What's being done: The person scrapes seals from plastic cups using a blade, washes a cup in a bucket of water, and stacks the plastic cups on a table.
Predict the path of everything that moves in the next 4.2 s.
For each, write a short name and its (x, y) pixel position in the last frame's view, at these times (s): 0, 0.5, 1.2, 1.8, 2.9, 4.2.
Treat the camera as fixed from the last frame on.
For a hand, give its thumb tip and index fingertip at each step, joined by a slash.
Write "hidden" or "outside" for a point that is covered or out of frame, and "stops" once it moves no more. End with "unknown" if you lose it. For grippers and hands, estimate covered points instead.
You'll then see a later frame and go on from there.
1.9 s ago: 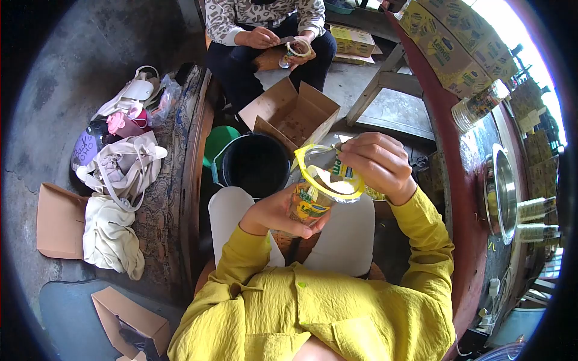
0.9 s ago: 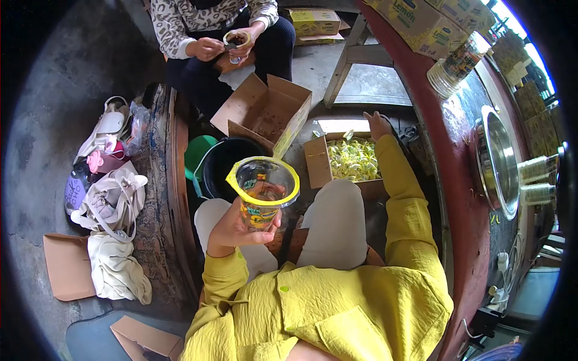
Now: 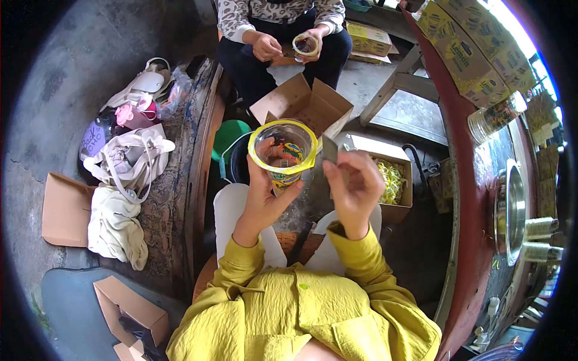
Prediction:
clear printed plastic cup with yellow rim: (283, 154) (282, 160) (277, 179) (279, 180) (293, 183) (289, 195)
small metal blade: (330, 151) (322, 169) (319, 176) (319, 193) (331, 177) (320, 174)
left hand: (302, 184)/(272, 143) (300, 193)/(264, 148) (309, 206)/(274, 156) (311, 213)/(274, 163) (309, 215)/(277, 167) (295, 224)/(282, 173)
right hand: (328, 165)/(335, 154) (316, 180)/(327, 173) (316, 188)/(325, 183) (316, 202)/(324, 199) (323, 189)/(331, 187) (321, 187)/(325, 180)

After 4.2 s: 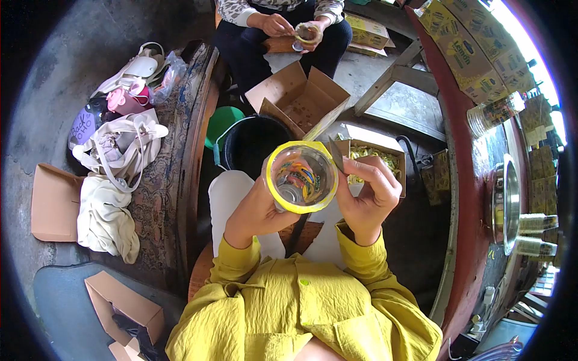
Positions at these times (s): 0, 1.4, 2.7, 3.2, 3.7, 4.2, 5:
clear printed plastic cup with yellow rim: (301, 178) (300, 163) (300, 180) (298, 178) (307, 186) (298, 173) (300, 171)
small metal blade: (337, 155) (338, 156) (349, 171) (345, 178) (348, 167) (350, 170) (343, 173)
left hand: (305, 209)/(295, 154) (314, 190)/(285, 143) (317, 215)/(303, 155) (318, 214)/(302, 153) (319, 218)/(310, 161) (315, 207)/(303, 153) (317, 203)/(302, 151)
right hand: (337, 168)/(344, 160) (335, 167)/(356, 146) (343, 184)/(372, 167) (336, 188)/(359, 184) (343, 181)/(365, 170) (337, 184)/(367, 169) (335, 185)/(361, 177)

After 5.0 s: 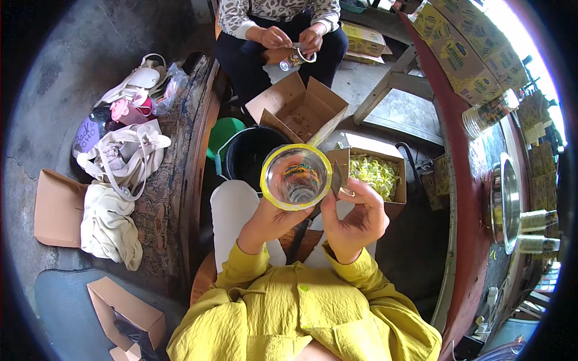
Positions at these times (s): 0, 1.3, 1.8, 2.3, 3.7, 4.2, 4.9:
clear printed plastic cup with yellow rim: (296, 178) (307, 183) (301, 176) (306, 180) stops
small metal blade: (336, 179) (347, 167) (342, 178) (346, 170) (346, 192) stops
left hand: (313, 209)/(297, 159) (318, 216)/(306, 160) (315, 210)/(296, 157) (313, 211)/(301, 160) (307, 214)/(298, 160) (304, 218)/(298, 166) (318, 215)/(295, 165)
right hand: (329, 190)/(353, 181) (340, 181)/(362, 166) (334, 188)/(358, 180) (342, 182)/(363, 172) (339, 200)/(362, 195) (343, 199)/(366, 190) (337, 200)/(361, 190)

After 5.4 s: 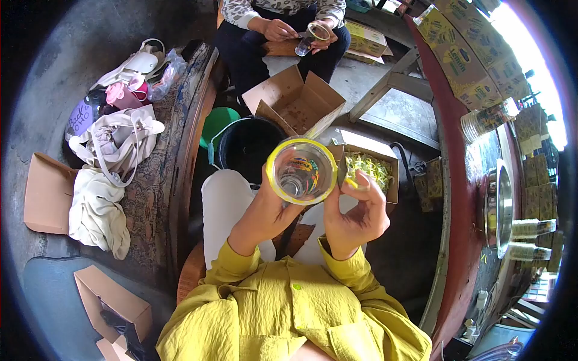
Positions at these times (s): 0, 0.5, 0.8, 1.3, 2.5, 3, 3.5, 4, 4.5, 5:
clear printed plastic cup with yellow rim: (302, 172) (304, 174) (302, 172) (301, 176) (297, 177) (294, 176) (301, 186) (298, 196) (298, 181) (301, 181)
left hand: (313, 201)/(291, 152) (310, 202)/(294, 153) (307, 199)/(292, 152) (304, 203)/(293, 155) (307, 215)/(295, 154) (308, 209)/(294, 152) (308, 219)/(302, 165) (309, 228)/(309, 176) (311, 215)/(295, 159) (311, 212)/(302, 161)
right hand: (334, 182)/(360, 174) (336, 179)/(358, 172) (334, 179)/(358, 169) (335, 178)/(362, 165) (334, 182)/(368, 162) (329, 185)/(360, 168) (335, 182)/(363, 160) (330, 186)/(354, 160) (335, 185)/(366, 161) (335, 185)/(364, 167)

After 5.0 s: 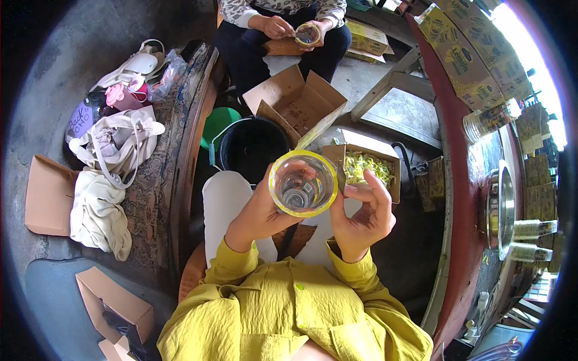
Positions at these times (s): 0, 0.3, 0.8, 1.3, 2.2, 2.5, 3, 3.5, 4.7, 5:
clear printed plastic cup with yellow rim: (303, 184) (304, 185) (297, 183) (299, 187) (301, 186) (298, 188) (300, 193) (304, 193) (308, 196) (309, 199)
left hand: (312, 215)/(303, 164) (310, 215)/(305, 167) (306, 212)/(296, 161) (315, 215)/(302, 167) (314, 215)/(305, 167) (314, 217)/(306, 168) (313, 222)/(310, 171) (314, 220)/(302, 164) (321, 223)/(315, 173) (321, 228)/(321, 178)
right hand: (336, 189)/(366, 171) (337, 188)/(366, 172) (331, 188)/(359, 169) (333, 188)/(358, 169) (333, 187)/(355, 165) (333, 188)/(353, 164) (335, 192)/(353, 174) (337, 189)/(358, 173) (343, 190)/(364, 179) (343, 192)/(364, 177)

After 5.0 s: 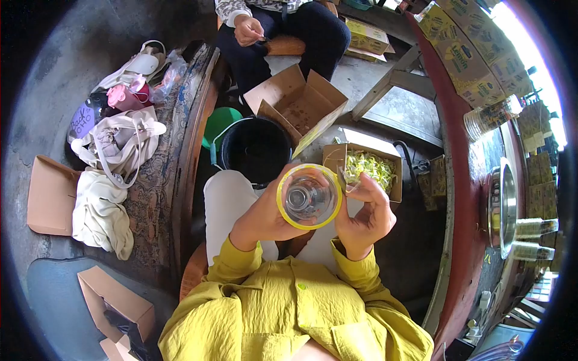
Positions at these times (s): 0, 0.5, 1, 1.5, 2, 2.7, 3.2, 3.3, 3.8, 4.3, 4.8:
clear printed plastic cup with yellow rim: (308, 197) (307, 196) (305, 188) (301, 183) (305, 185) (303, 188) (305, 195) (306, 195) (307, 200) (308, 202) (307, 184)
left hand: (320, 225)/(319, 175) (320, 226)/(320, 173) (317, 216)/(313, 166) (313, 213)/(308, 163) (315, 215)/(312, 165) (312, 217)/(310, 168) (316, 226)/(317, 175) (318, 225)/(317, 173) (320, 230)/(320, 180) (319, 234)/(313, 180) (317, 217)/(307, 158)

